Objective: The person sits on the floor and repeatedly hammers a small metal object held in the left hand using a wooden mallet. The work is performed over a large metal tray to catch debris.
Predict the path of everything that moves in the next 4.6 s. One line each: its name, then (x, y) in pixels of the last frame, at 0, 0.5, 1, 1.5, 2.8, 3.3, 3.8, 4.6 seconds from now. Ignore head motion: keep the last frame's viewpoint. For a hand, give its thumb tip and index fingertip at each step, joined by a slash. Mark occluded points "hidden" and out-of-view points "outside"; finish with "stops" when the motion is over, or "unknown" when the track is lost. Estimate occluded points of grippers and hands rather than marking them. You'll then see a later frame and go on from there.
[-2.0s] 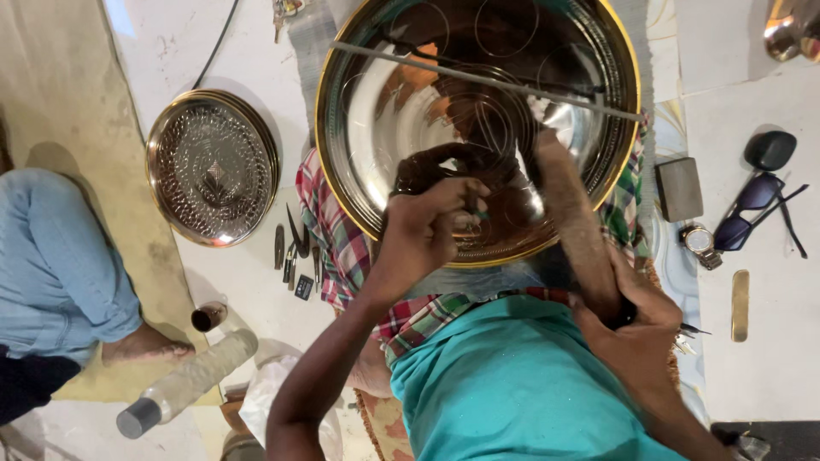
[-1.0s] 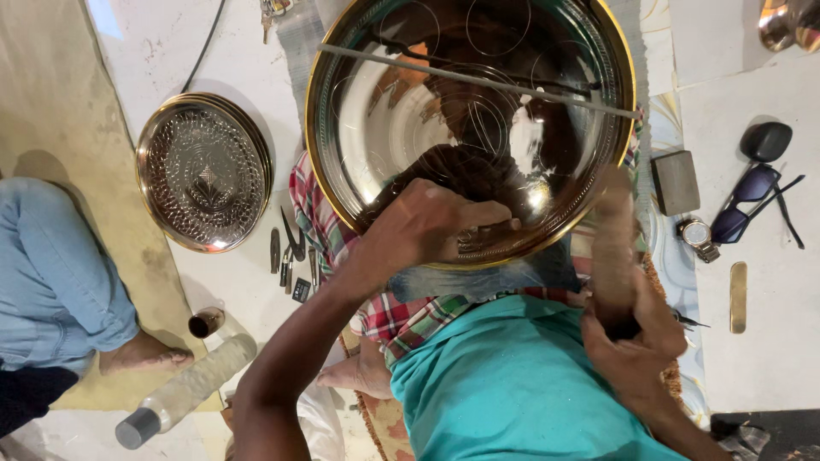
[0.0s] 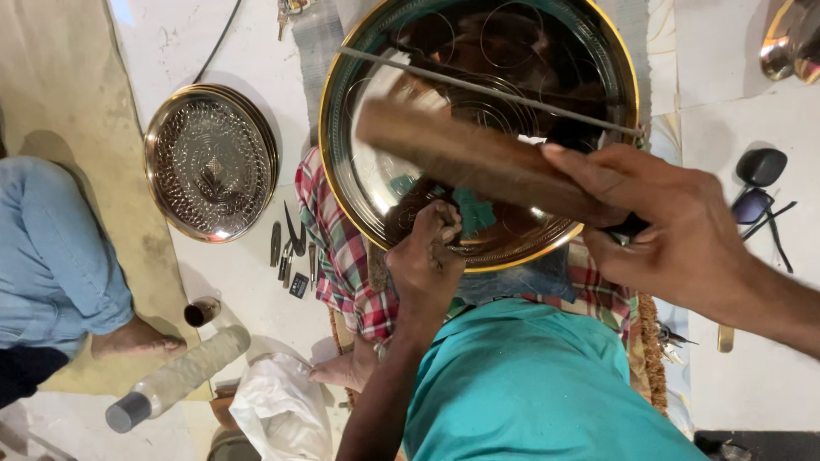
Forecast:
wooden mallet stick: (493, 166) (486, 202) (464, 195) (457, 209) (622, 249) (559, 228) (603, 252) (540, 218)
small metal engraving chisel: (442, 223) (440, 245) (446, 241) (451, 247) (506, 202) (499, 203) (511, 217) (472, 211)
left hand: (443, 243)/(444, 207) (447, 241)/(433, 218) (453, 238)/(440, 219) (454, 238)/(444, 216) (473, 209)/(514, 184) (477, 210)/(528, 196) (474, 217)/(527, 212) (460, 221)/(491, 191)
right hand: (588, 225)/(548, 140) (611, 241)/(511, 185) (573, 228)/(478, 170) (578, 232)/(481, 194) (588, 315)/(633, 266) (577, 291)/(613, 241) (569, 300)/(610, 256) (589, 279)/(598, 206)

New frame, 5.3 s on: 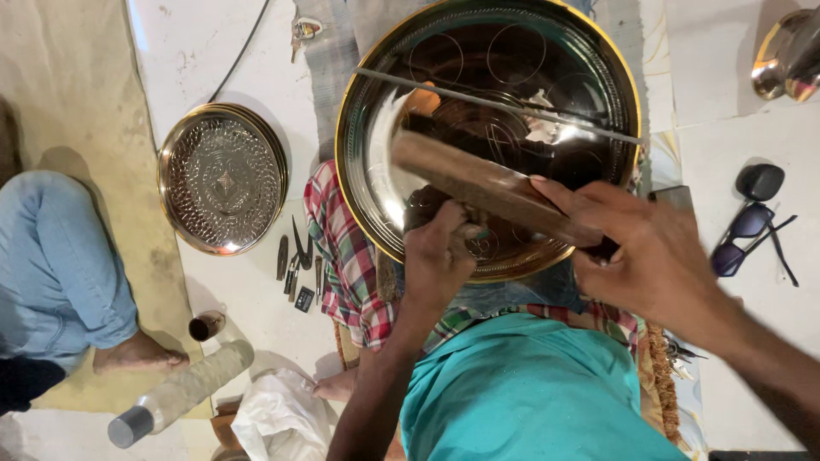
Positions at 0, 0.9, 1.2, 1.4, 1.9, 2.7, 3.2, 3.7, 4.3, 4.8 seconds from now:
wooden mallet stick: (500, 192) (520, 210) (576, 200) (556, 230) (680, 223) (731, 151) (660, 189) (528, 204) (490, 216) (546, 184)
small metal engraving chisel: (461, 229) (476, 228) (495, 226) (497, 229) (397, 210) (396, 153) (467, 235) (468, 261) (461, 264) (483, 245)
left hand: (457, 232)/(469, 204) (465, 245)/(490, 208) (471, 245)/(507, 208) (469, 242)/(516, 212) (398, 208)/(403, 198) (405, 152)/(401, 139) (479, 248)/(472, 225) (464, 258)/(464, 237) (469, 269)/(463, 244) (479, 263)/(493, 234)
right hand: (585, 254)/(540, 173) (597, 280)/(572, 207) (603, 279)/(605, 201) (593, 299)/(618, 229) (604, 273)/(621, 262) (620, 219)/(644, 211) (625, 270)/(637, 253) (617, 270)/(580, 191) (614, 249)/(519, 195) (610, 259)/(579, 164)

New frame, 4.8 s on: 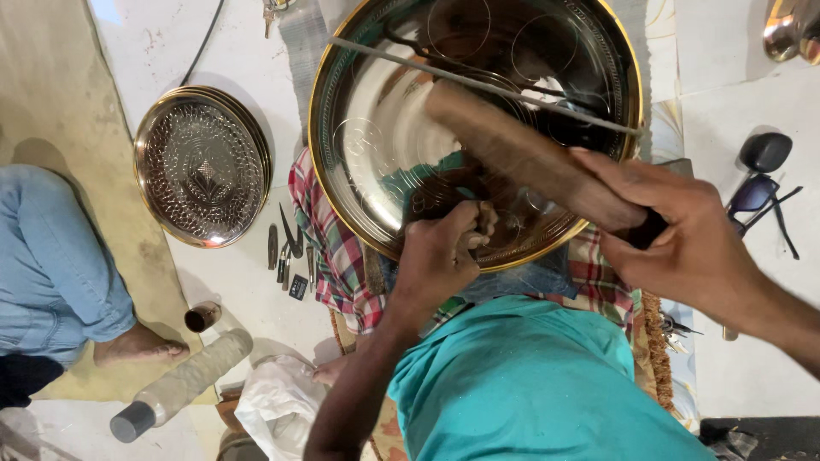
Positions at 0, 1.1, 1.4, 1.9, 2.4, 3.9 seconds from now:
wooden mallet stick: (541, 164) (611, 246) (585, 218) (538, 212) (563, 248) (451, 179)
small metal engraving chisel: (477, 228) (503, 238) (495, 238) (473, 234) (492, 241) (437, 240)
left hand: (473, 245)/(487, 216) (482, 253)/(526, 232) (463, 258)/(504, 225) (459, 255)/(483, 212) (463, 257)/(506, 223) (444, 258)/(437, 228)
right hand: (607, 240)/(575, 141) (603, 297)/(632, 249) (603, 280)/(628, 212) (608, 273)/(582, 200) (579, 321)/(595, 262) (575, 226)/(486, 147)

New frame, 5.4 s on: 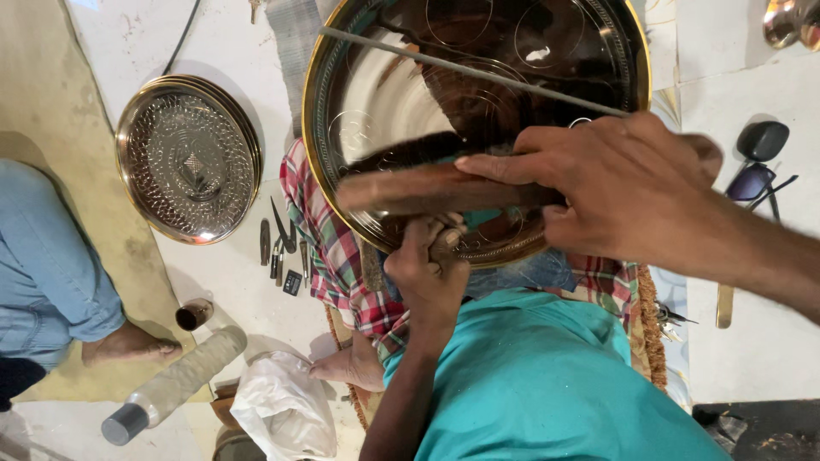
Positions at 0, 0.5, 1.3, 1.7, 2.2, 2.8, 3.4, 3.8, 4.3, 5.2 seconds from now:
wooden mallet stick: (455, 188) (442, 164) (488, 193) (518, 203) (563, 227) (580, 266) (529, 188) (461, 158) (558, 163) (471, 166)
small metal engraving chisel: (443, 238) (448, 237) (459, 230) (463, 227) (483, 232) (504, 226) (462, 220) (450, 225) (453, 181) (452, 198)
left hand: (446, 238)/(446, 221) (442, 234)/(443, 215) (457, 240)/(469, 201) (458, 245)/(474, 207) (445, 238)/(496, 204) (473, 229)/(526, 220) (453, 235)/(467, 198) (450, 241)/(450, 206) (455, 195)/(454, 163) (450, 207)/(446, 168)
right hand: (572, 214)/(480, 157) (560, 221)/(490, 144) (567, 234)/(512, 162) (617, 259)/(571, 191) (582, 305)/(596, 236) (592, 325)/(622, 280) (608, 248)/(581, 166) (576, 212)/(505, 128) (572, 263)/(587, 181) (590, 229)/(520, 140)

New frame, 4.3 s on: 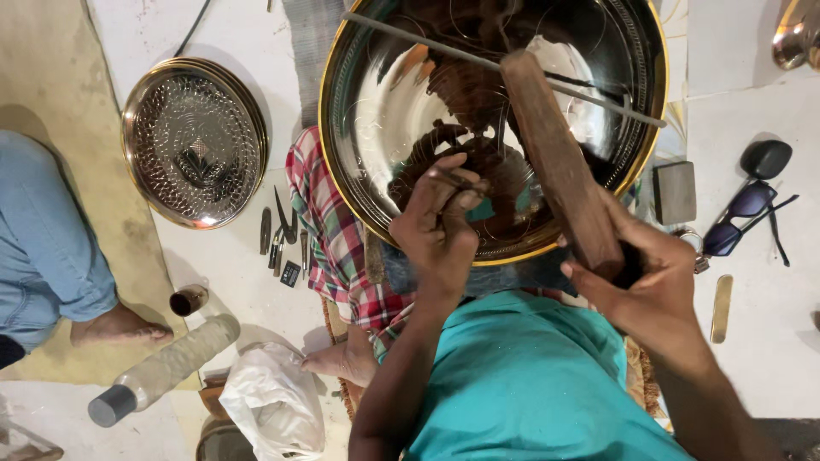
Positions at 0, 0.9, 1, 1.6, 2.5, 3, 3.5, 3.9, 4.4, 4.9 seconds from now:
wooden mallet stick: (564, 169) (479, 164) (462, 132) (572, 161) (606, 215) (560, 143) (501, 162) (506, 175) (590, 179) (557, 159)
small metal engraving chisel: (459, 181) (457, 198) (458, 184) (498, 187) (467, 178) (470, 175) (465, 202) (467, 208) (497, 176) (482, 180)
left hand: (460, 195)/(462, 162) (454, 207)/(452, 167) (455, 206)/(456, 171) (476, 211)/(499, 178) (453, 202)/(472, 167) (459, 209)/(470, 167) (471, 207)/(469, 180) (466, 213)/(467, 177) (459, 198)/(501, 161) (449, 208)/(478, 164)
right hand: (572, 269)/(591, 188) (593, 234)/(531, 141) (592, 234)/(540, 136) (628, 258)/(615, 176) (591, 278)/(626, 223) (646, 232)/(636, 145) (618, 202)/(534, 126) (638, 206)/(554, 142) (626, 263)/(636, 190) (630, 240)/(621, 162)

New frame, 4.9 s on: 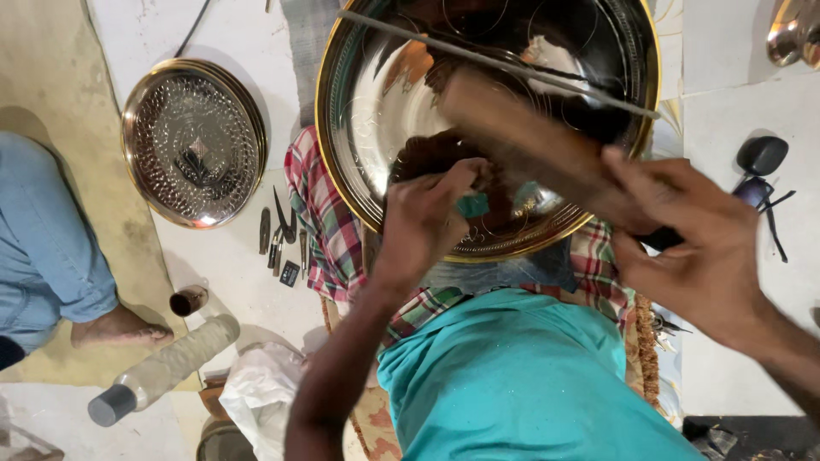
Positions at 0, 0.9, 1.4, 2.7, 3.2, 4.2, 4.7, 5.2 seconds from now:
wooden mallet stick: (553, 156) (480, 153) (521, 168) (608, 247) (536, 189) (483, 149) (508, 150) (560, 208)
small metal engraving chisel: (479, 178) (451, 185) (462, 189) (500, 198) (458, 202) (454, 189) (464, 189) (491, 203)
left hand: (447, 206)/(475, 162) (440, 196)/(452, 167) (451, 212)/(469, 163) (460, 216)/(506, 182) (453, 209)/(465, 182) (451, 206)/(454, 170) (461, 219)/(472, 180) (494, 197)/(524, 188)
right hand: (627, 236)/(617, 158) (597, 209)/(533, 135) (604, 230)/(583, 162) (594, 303)/(638, 258) (641, 249)/(582, 168) (598, 223)/(549, 134) (613, 225)/(589, 139) (614, 278)/(616, 207)

